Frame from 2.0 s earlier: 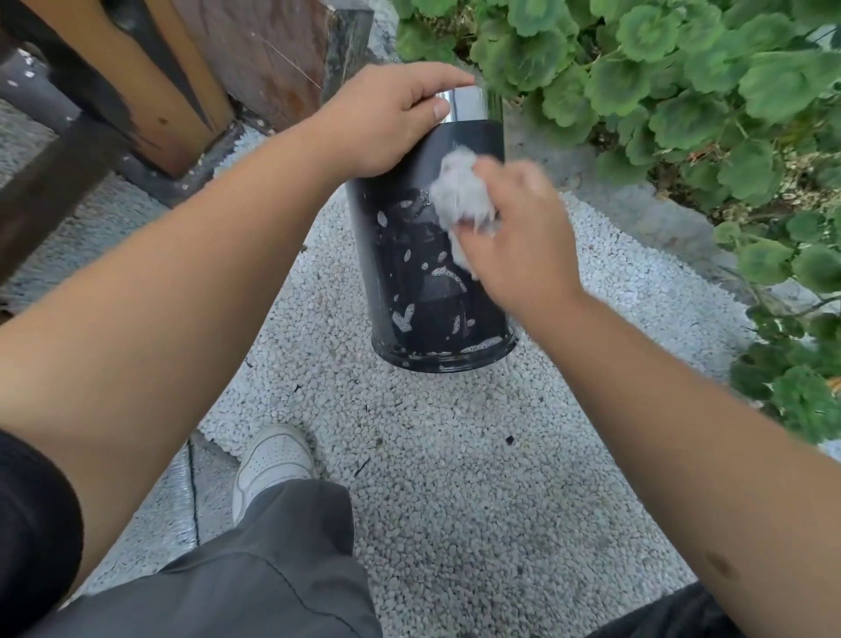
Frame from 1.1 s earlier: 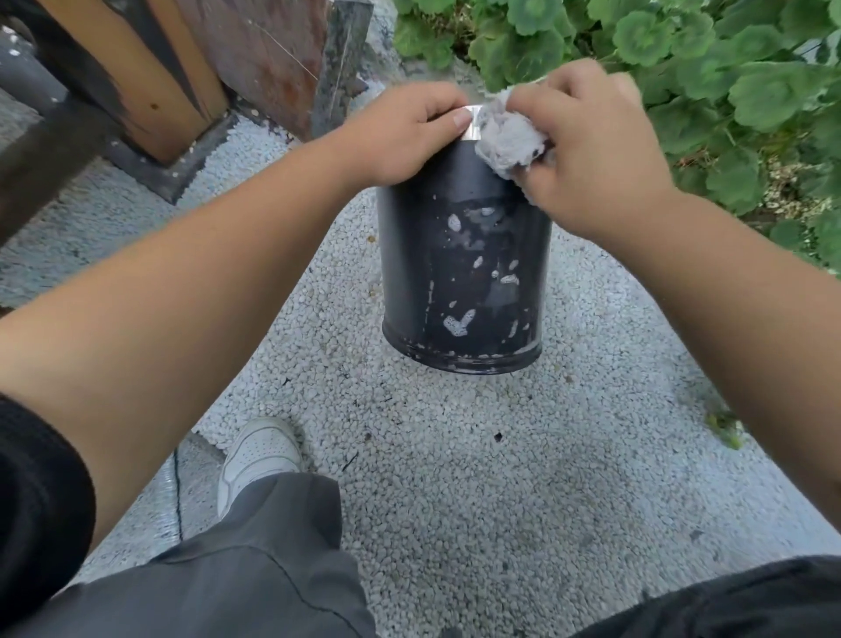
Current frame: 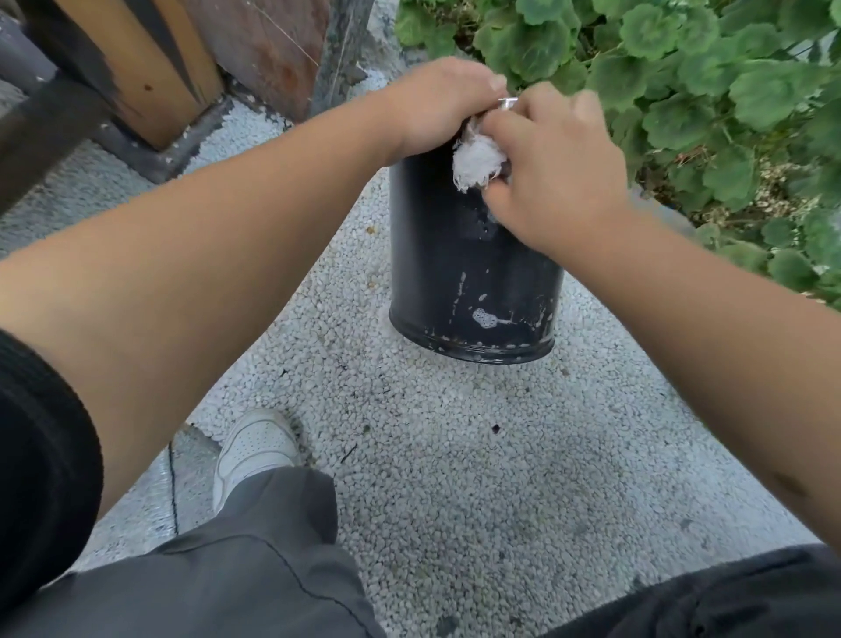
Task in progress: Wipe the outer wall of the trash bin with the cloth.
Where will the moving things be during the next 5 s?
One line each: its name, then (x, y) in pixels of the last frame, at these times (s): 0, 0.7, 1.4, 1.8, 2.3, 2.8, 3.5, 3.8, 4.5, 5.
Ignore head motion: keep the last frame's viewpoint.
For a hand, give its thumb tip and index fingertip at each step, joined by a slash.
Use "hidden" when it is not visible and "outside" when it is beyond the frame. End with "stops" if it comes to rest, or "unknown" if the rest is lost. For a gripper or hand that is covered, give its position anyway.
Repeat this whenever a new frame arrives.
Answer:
black trash bin with chrome rim: (478, 229) (482, 226) (460, 209) (442, 197) (437, 194) (443, 192) (395, 213) (399, 209) (402, 206) (391, 237)
white cloth: (478, 160) (507, 204) (508, 282) (549, 230) (521, 260) (536, 253) (512, 183) (496, 227) (450, 279) (514, 231)
left hand: (501, 89)/(491, 120) (500, 113)/(506, 130) (466, 96)/(444, 109) (429, 100)/(388, 101) (432, 96)/(384, 103) (445, 89)/(396, 96) (359, 178)/(326, 131) (372, 169)/(343, 123) (326, 203)/(304, 205) (372, 173)/(326, 168)
right hand: (498, 169)/(492, 126) (517, 220)/(507, 175) (511, 299)/(500, 252) (535, 224)/(548, 200) (501, 277)/(526, 248) (513, 268)/(541, 236) (490, 200)/(508, 169) (485, 246)/(495, 216) (467, 296)/(452, 270) (494, 250)/(513, 217)

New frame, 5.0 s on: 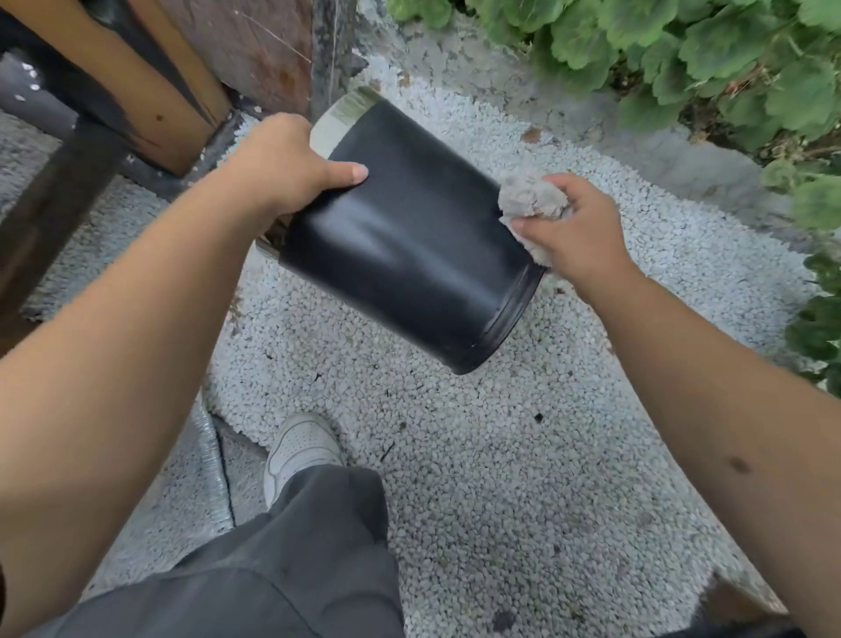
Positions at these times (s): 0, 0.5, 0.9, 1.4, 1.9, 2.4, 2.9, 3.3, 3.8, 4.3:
black trash bin with chrome rim: (397, 230) (388, 241) (412, 219) (426, 196) (410, 210) (414, 203) (422, 209) (433, 208) (436, 208) (438, 199)
white cloth: (531, 205) (512, 197) (536, 220) (457, 325) (575, 227) (561, 215) (582, 219) (589, 192) (579, 208) (503, 282)
left hand: (367, 166)/(321, 168) (307, 280)/(270, 264) (346, 215)/(295, 204) (370, 178)/(316, 167) (386, 136)/(380, 27) (375, 143)/(327, 119) (385, 141)/(341, 109) (394, 145)/(342, 115) (405, 167)/(356, 74) (417, 145)/(353, 67)
right hand: (511, 228)/(528, 189) (490, 216)/(507, 184) (512, 238)/(532, 203) (464, 353)/(458, 314) (540, 243)/(578, 210) (562, 200)/(553, 170) (569, 239)/(573, 205) (577, 216)/(597, 173) (568, 225)/(560, 190) (517, 306)/(508, 272)

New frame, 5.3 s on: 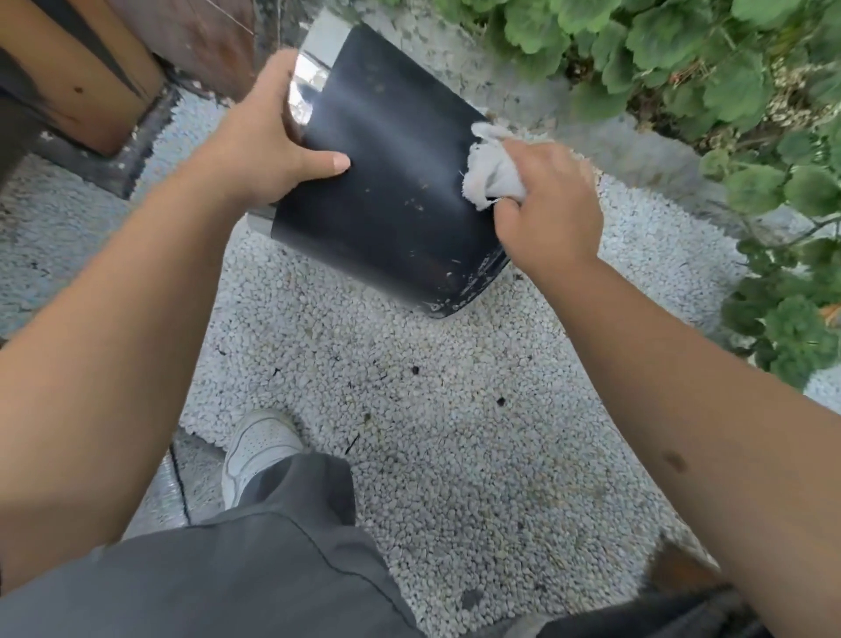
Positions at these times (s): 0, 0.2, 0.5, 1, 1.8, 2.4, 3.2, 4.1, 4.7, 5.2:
black trash bin with chrome rim: (389, 174) (398, 160) (420, 160) (435, 171) (408, 206) (409, 207) (410, 209) (402, 238) (401, 221) (411, 226)
white cloth: (491, 171) (504, 181) (439, 287) (461, 329) (558, 276) (497, 229) (485, 351) (496, 211) (527, 274) (507, 376)
left hand: (348, 160)/(326, 89) (359, 150)/(330, 48) (369, 149)/(344, 63) (349, 195)/(349, 97) (360, 202)/(339, 78) (383, 265)/(388, 144) (341, 226)/(313, 130) (344, 239)/(323, 140) (366, 203)/(324, 110) (377, 202)/(337, 110)
right hand: (516, 199)/(504, 143) (526, 215)/(521, 156) (450, 321)/(442, 277) (461, 337)/(477, 297) (559, 277)/(555, 256) (513, 266)/(511, 221) (491, 359)/(484, 318) (481, 210)/(482, 194) (515, 291)/(503, 233) (518, 409)/(475, 345)

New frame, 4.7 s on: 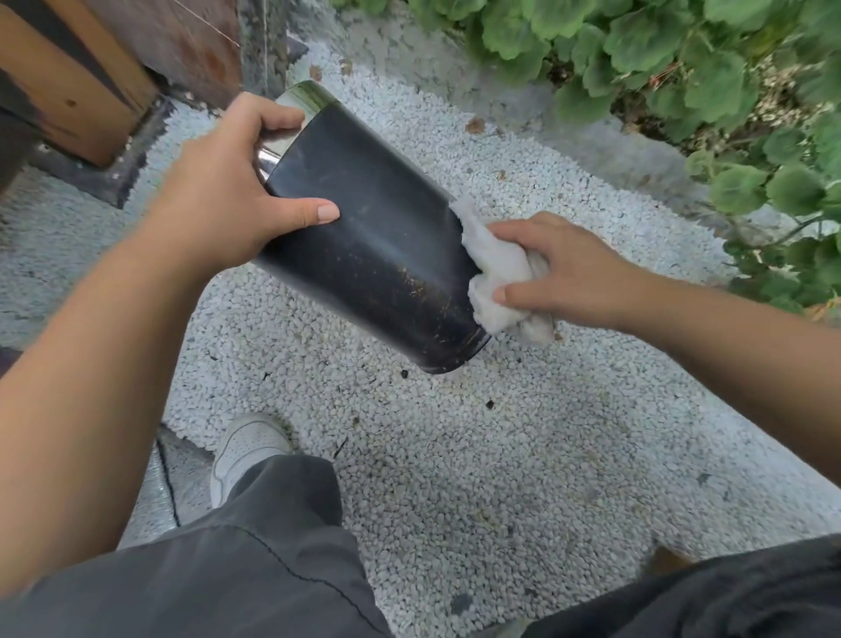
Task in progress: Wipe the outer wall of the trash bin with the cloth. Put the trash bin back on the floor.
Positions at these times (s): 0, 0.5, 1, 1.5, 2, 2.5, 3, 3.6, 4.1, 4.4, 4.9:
black trash bin with chrome rim: (374, 226) (385, 230) (388, 231) (398, 190) (422, 176) (433, 173) (406, 140) (436, 188) (369, 131) (331, 114) (302, 110)
white cloth: (503, 276) (482, 378) (577, 251) (527, 179) (502, 259) (453, 327) (583, 222) (590, 186) (524, 126) (480, 99) (520, 130)
left hand: (337, 209)/(295, 119) (349, 207)/(308, 119) (321, 255)/(291, 196) (353, 150)/(299, 122) (407, 80)/(360, 41) (357, 203)/(327, 173) (426, 175)/(389, 146) (347, 191)/(288, 123) (245, 160)/(268, 143) (207, 123)/(225, 112) (213, 42)/outside
right hand: (490, 294)/(480, 236) (492, 411)/(452, 348) (573, 210)/(556, 209) (515, 211)/(530, 162) (479, 295)/(508, 253) (448, 334)/(468, 312) (564, 222)/(598, 216) (543, 181)/(596, 174) (482, 139)/(498, 128) (428, 101)/(466, 95) (509, 75)/(500, 95)

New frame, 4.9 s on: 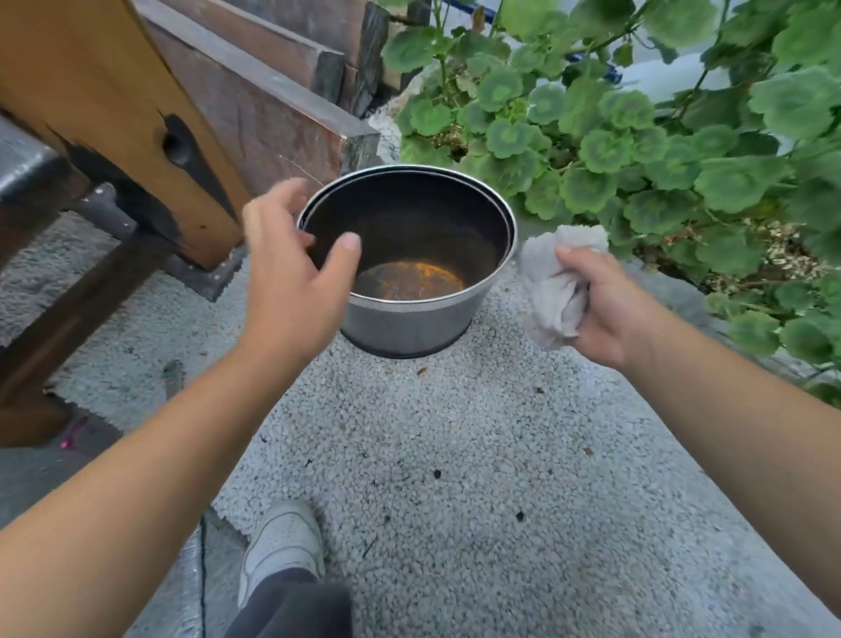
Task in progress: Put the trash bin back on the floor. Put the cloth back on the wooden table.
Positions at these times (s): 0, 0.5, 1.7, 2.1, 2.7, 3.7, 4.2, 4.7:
white cloth: (557, 283) (786, 265) hidden hidden hidden hidden hidden hidden
left hand: (349, 236)/(313, 192) (676, 231)/(642, 231) unknown
right hand: (549, 248)/(541, 254) outside/(651, 197) unknown

